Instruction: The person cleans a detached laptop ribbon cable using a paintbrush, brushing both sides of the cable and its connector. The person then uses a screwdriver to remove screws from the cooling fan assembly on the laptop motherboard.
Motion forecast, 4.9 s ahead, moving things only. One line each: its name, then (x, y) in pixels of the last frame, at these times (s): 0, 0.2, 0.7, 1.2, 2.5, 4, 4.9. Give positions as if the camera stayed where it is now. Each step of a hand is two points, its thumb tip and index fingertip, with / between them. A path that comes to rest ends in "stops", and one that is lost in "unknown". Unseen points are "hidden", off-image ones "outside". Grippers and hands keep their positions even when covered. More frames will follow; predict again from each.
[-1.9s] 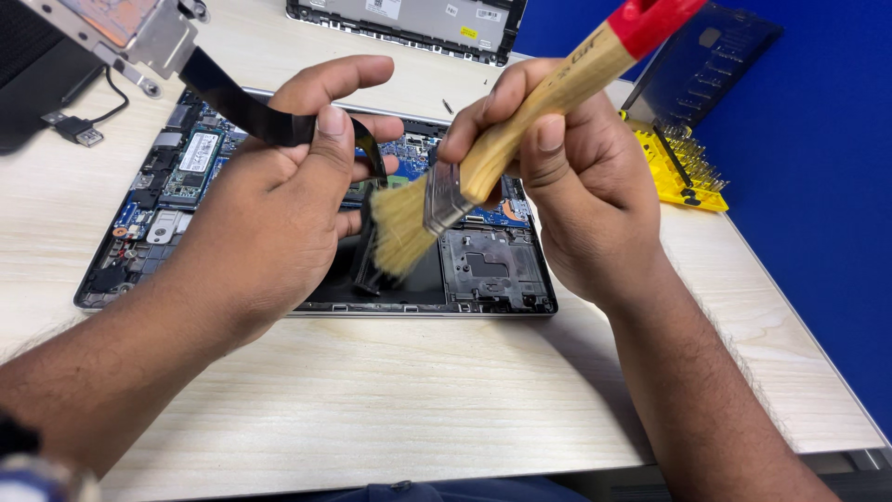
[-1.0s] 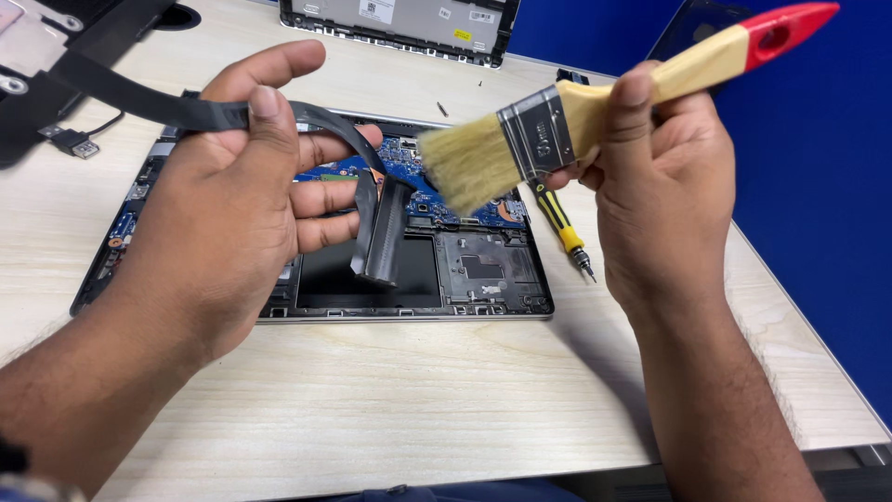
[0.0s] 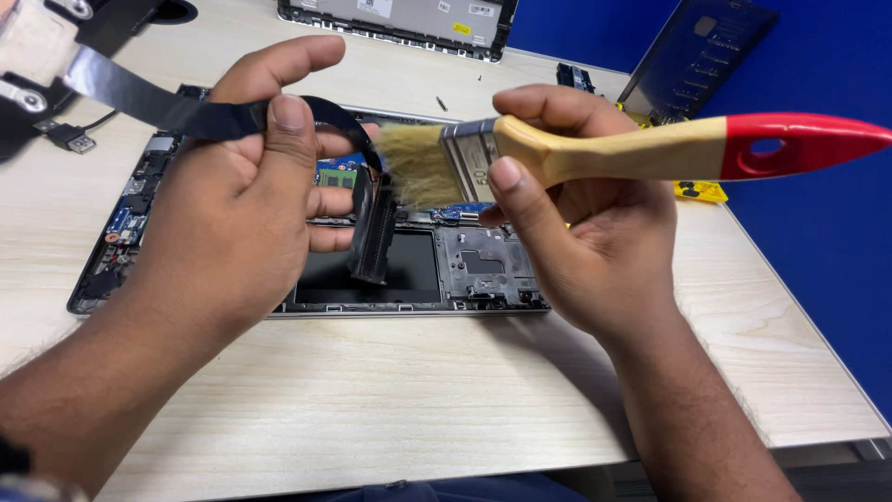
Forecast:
wooden paintbrush with red tip: (569, 156) (548, 156) (541, 151) (510, 167) (688, 110) (611, 190) (633, 213)
black ribbon-like heat pipe with heatsink: (244, 119) (259, 135) (277, 151) (288, 165) (288, 100) stops
left hand: (297, 101)/(334, 50) (323, 123)/(357, 62) (340, 135)/(373, 56) (349, 145)/(373, 78) (259, 70)/(325, 52) (261, 88)/(318, 67) (252, 81)/(315, 66)
right hand: (497, 176)/(507, 114) (471, 172)/(483, 102) (464, 154)/(483, 106) (441, 191)/(439, 158) (644, 84)/(618, 55) (511, 165)/(542, 123) (520, 198)/(518, 164)

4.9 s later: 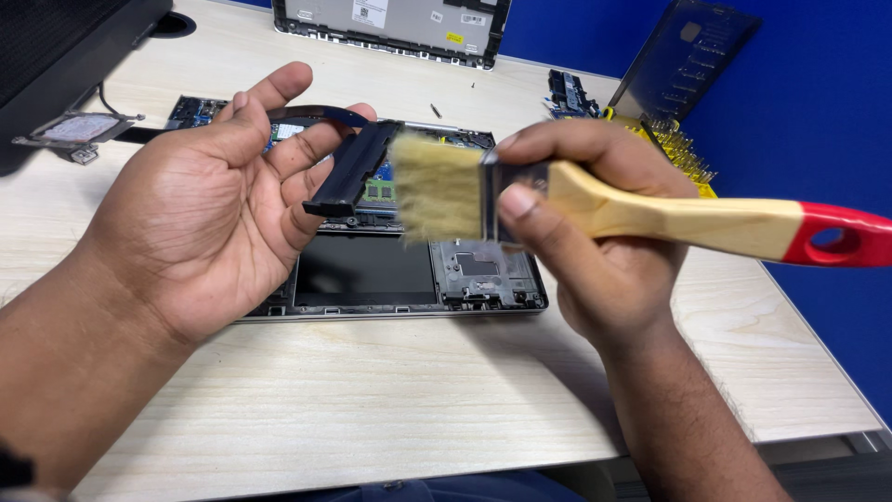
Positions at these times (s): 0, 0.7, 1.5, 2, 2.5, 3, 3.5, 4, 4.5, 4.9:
wooden paintbrush with red tip: (613, 213) (592, 218) (603, 229) (619, 226) (582, 252) (570, 180) (548, 190) (541, 181) (549, 189) (586, 140)
black ribbon-like heat pipe with heatsink: (279, 114) (279, 117) (277, 117) (271, 114) (273, 114) (245, 125) (259, 130) (261, 136) (267, 138) (268, 132)
left hand: (245, 94)/(306, 79) (248, 95)/(311, 80) (242, 99)/(301, 84) (235, 93)/(298, 77) (237, 85)/(302, 72) (273, 92)/(345, 88) (289, 107)/(353, 111) (295, 111)/(361, 115) (301, 116)/(366, 118) (305, 113)/(368, 106)
right hand: (505, 201)/(503, 169) (498, 219)/(490, 194) (500, 231)/(484, 206) (521, 238)/(503, 206) (488, 275)/(469, 244) (463, 191)/(459, 170) (473, 234)/(459, 228) (465, 224)/(461, 234) (480, 233)/(476, 239) (504, 151)/(505, 166)

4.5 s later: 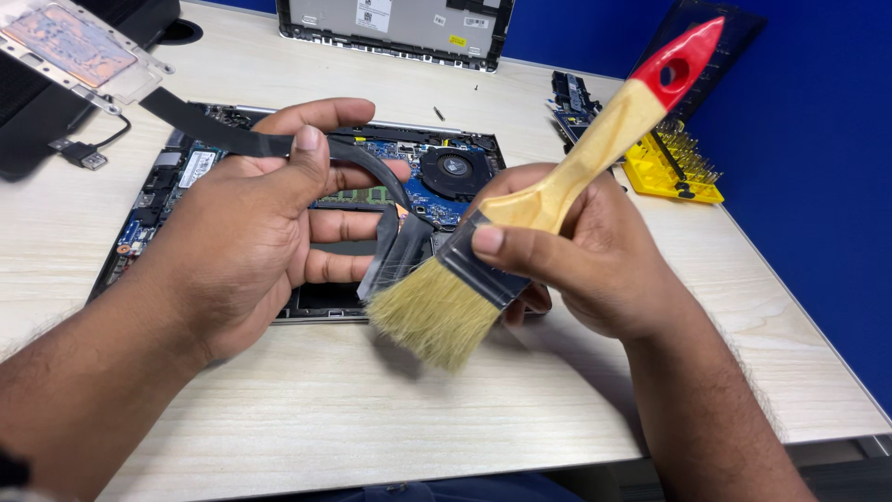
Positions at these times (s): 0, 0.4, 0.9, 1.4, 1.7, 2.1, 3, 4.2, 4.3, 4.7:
wooden paintbrush with red tip: (555, 195) (591, 146) (603, 155) (584, 168) (598, 169) (611, 174) (650, 97) (622, 134) (635, 126) (610, 141)
black ribbon-like heat pipe with heatsink: (275, 145) (275, 139) (277, 146) (283, 149) (278, 147) (272, 142) (279, 131) (262, 115) (260, 117) (259, 127)
left hand: (308, 123)/(372, 124) (312, 120)/(374, 112) (319, 127)/(380, 118) (328, 137)/(379, 123) (319, 130)/(372, 114) (314, 123)/(367, 104) (323, 120)/(375, 111) (303, 118)/(313, 95) (300, 118)/(310, 95) (310, 122)/(330, 103)
right hand: (485, 239)/(481, 245) (510, 157)/(510, 171) (523, 160)/(522, 183) (515, 181)/(513, 197) (516, 174)/(515, 193) (532, 175)/(528, 190) (598, 116)/(570, 117) (559, 190)/(568, 166) (578, 180)/(580, 164) (546, 198)/(551, 170)

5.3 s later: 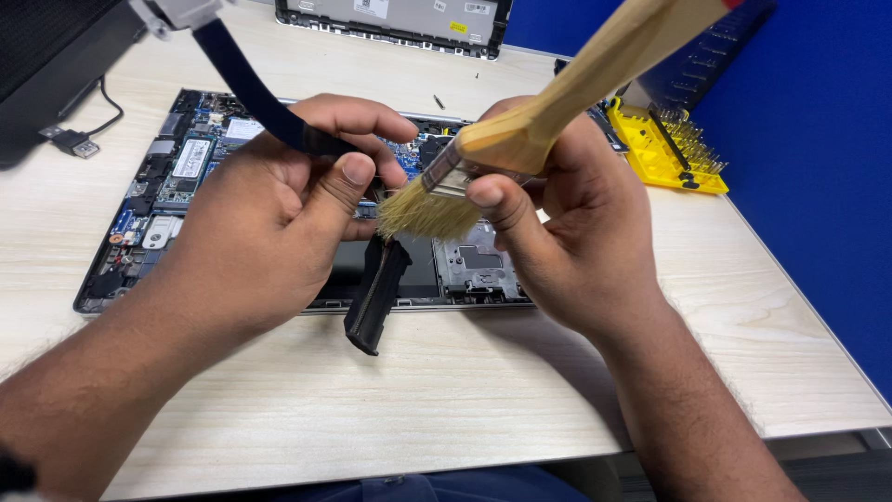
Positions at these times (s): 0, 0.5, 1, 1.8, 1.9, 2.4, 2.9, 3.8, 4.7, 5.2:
wooden paintbrush with red tip: (532, 123) (483, 152) (481, 141) (488, 138) (459, 171) (474, 146) (454, 162) (530, 66) (482, 130) (485, 139)
black ribbon-like heat pipe with heatsink: (318, 141) (323, 150) (327, 152) (327, 146) (326, 147) (318, 138) (326, 150) (269, 129) (294, 124) (310, 138)
left hand: (370, 166)/(403, 143) (373, 181)/(405, 151) (372, 176)/(406, 149) (376, 170)/(408, 145) (366, 181)/(397, 156) (365, 167)/(391, 141) (363, 176)/(391, 155) (313, 149)/(339, 136) (328, 162)/(320, 161) (337, 177)/(336, 178)
right hand: (473, 191)/(488, 140) (448, 224)/(442, 174) (453, 207)/(456, 183) (445, 204)/(448, 164) (432, 244)/(419, 203) (428, 215)/(430, 172) (417, 237)/(409, 195) (473, 114)/(461, 103) (417, 181)/(432, 129) (432, 186)/(434, 146)

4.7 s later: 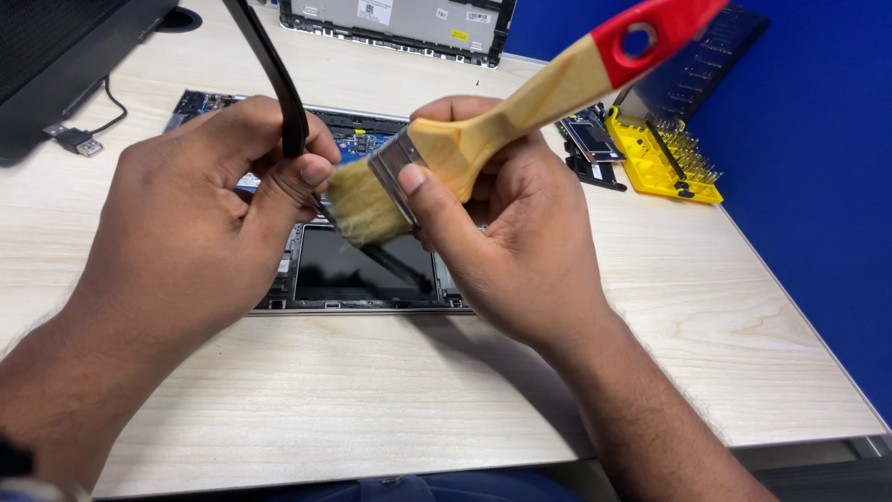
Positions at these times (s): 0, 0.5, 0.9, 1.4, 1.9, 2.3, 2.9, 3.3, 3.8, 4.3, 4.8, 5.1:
wooden paintbrush with red tip: (481, 137) (484, 145) (492, 138) (690, 105) (526, 169) (554, 163) (696, 124) (638, 134) (609, 135) (643, 111) outside (493, 53)
black ribbon-like heat pipe with heatsink: (294, 128) (310, 142) (312, 140) (237, 112) (239, 117) (231, 114) (234, 107) (232, 110) (241, 119) (301, 132) (349, 171) (331, 161)
left hand: (327, 166)/(320, 165) (336, 182)/(335, 183) (341, 174)/(344, 168) (281, 119)/(297, 136) (280, 133)/(298, 150) (263, 122)/(285, 141) (258, 113)/(297, 128) (260, 110)/(296, 136) (274, 117)/(303, 144) (307, 149)/(341, 147) (339, 183)/(367, 190) (329, 178)/(358, 182)
right hand: (416, 187)/(431, 135) (431, 192)/(434, 152) (435, 190)/(443, 148) (599, 100)/(609, 55) (453, 188)/(454, 136) (481, 177)/(489, 124) (586, 112)/(599, 55) (564, 139)/(559, 101) (535, 161)/(525, 136) (561, 105)/(547, 62) outside (431, 96)/(440, 54)

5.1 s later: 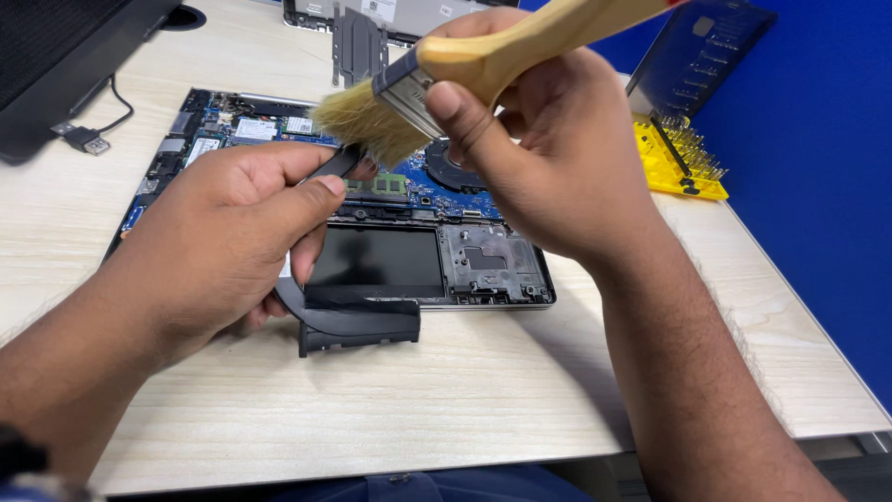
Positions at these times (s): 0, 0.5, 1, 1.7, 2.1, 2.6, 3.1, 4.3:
wooden paintbrush with red tip: (499, 56) (485, 62) (474, 87) (459, 31) (368, 125) (398, 206) (388, 168) (462, 158)
black ribbon-like heat pipe with heatsink: (337, 163) (337, 166) (330, 165) (294, 133) (266, 160) (232, 110) (213, 101) (218, 97)
left hand: (336, 180)/(364, 184) (337, 180)/(368, 176) (334, 185)/(356, 187) (291, 140)/(335, 101) (124, 20)/(331, 68) (236, 114)/(239, 58) (228, 118)/(217, 34) (114, 26)/(154, 52)
right hand: (438, 98)/(446, 57) (425, 113)/(425, 77) (406, 132)/(409, 75) (388, 61)/(402, 39) (327, 170)/(304, 113) (379, 231)/(354, 213) (364, 217)/(358, 183) (422, 131)/(412, 179)

